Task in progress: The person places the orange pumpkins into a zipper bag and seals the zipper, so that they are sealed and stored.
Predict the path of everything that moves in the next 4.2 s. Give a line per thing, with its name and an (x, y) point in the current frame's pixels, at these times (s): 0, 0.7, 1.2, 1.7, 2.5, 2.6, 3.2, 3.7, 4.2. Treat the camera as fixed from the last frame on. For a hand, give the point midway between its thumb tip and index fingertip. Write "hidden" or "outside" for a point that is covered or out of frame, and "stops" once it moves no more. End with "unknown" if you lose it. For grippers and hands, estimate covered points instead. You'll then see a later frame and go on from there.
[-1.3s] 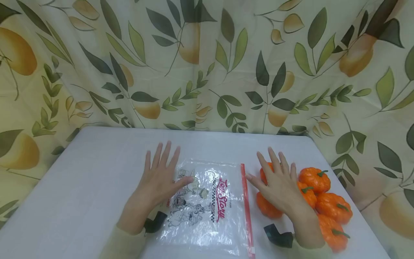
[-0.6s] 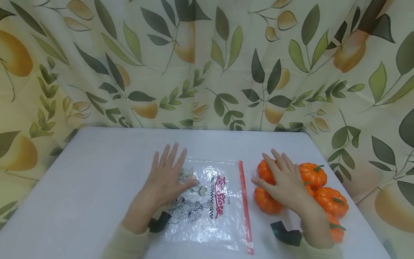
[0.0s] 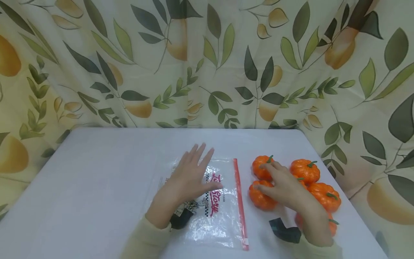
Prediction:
small orange pumpkin: (263, 195) (263, 195) (261, 188) (260, 187) (261, 187) (260, 186) (257, 185) (252, 181) (245, 181)
left hand: (224, 167) (241, 189) (252, 217) (251, 222) (250, 224) (250, 224) (248, 214) (243, 210) (245, 215)
right hand: (262, 178) (261, 189) (261, 184) (262, 184) (263, 183) (263, 183) (260, 182) (257, 180) (249, 181)

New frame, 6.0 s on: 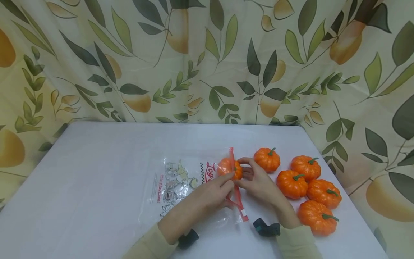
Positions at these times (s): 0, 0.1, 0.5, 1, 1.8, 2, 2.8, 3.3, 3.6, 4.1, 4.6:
clear printed zipper bag with red seal: hidden hidden (190, 189) (192, 189) (193, 181) stops
small orange pumpkin: (230, 170) (231, 169) (233, 169) (229, 170) (230, 168) (228, 167) (226, 165) (221, 164) (218, 163) (214, 163) (214, 163)
right hand: (242, 169) (242, 169) (243, 168) (240, 169) (242, 167) (243, 168) (243, 170) (241, 171) (238, 173) (237, 174) (250, 164)

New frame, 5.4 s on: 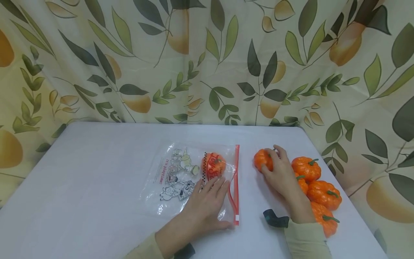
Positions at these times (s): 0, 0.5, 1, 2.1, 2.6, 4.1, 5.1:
small orange pumpkin: (214, 165) (214, 165) (214, 165) (214, 165) (214, 165) (202, 155) (189, 154)
small orange pumpkin: (266, 160) (261, 164) (259, 166) (256, 167) (245, 173) (225, 166) (212, 159)
right hand: (271, 158) (268, 162) (263, 165) (260, 166) (250, 172) (242, 171) (239, 171)

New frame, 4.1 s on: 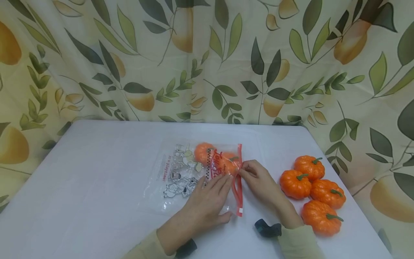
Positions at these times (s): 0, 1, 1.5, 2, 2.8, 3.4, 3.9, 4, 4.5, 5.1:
small orange pumpkin: (205, 153) (192, 152) stops
small orange pumpkin: (228, 164) (215, 157) stops
small orange pumpkin: (295, 184) (295, 184) (295, 184) (295, 184) (292, 183) (277, 176) (258, 172) (255, 172) (246, 171) (240, 171)
right hand: (245, 170) (242, 169) (262, 165) (286, 171) (290, 178) (277, 173) (261, 169) (258, 169) (253, 168) (252, 169)

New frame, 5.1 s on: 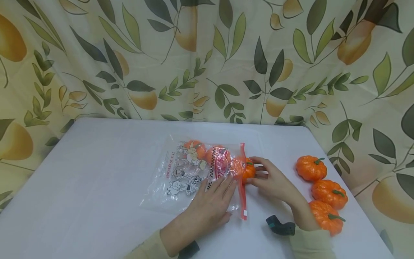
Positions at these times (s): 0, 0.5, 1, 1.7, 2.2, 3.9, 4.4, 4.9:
small orange pumpkin: (195, 151) (192, 150) (185, 150) (174, 150) stops
small orange pumpkin: (218, 157) (215, 155) (208, 154) (199, 152) stops
small orange pumpkin: (243, 170) (237, 168) (233, 165) (223, 157) stops
small orange pumpkin: (325, 217) (325, 217) (325, 217) (325, 217) (325, 217) hidden (316, 212) (286, 194)
right hand: (254, 168) (251, 168) (250, 168) (243, 170) (247, 170) unknown

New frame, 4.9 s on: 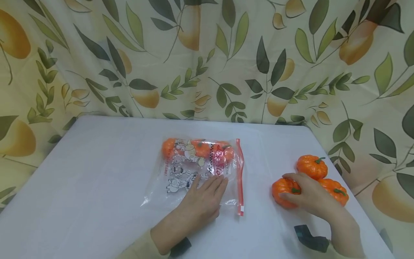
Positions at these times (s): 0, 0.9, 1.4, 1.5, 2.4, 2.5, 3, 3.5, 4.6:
small orange pumpkin: (287, 193) (258, 182) (247, 185) (245, 185) (234, 187) (233, 187) (229, 188) (224, 188) (219, 187)
left hand: (230, 193) (232, 193) (236, 196) (238, 196) (243, 193) (243, 192) (237, 190) (229, 188) (226, 187)
right hand: (286, 186) (264, 180) (254, 182) (253, 181) (245, 181) (245, 182) (247, 182) (245, 183) (271, 172)

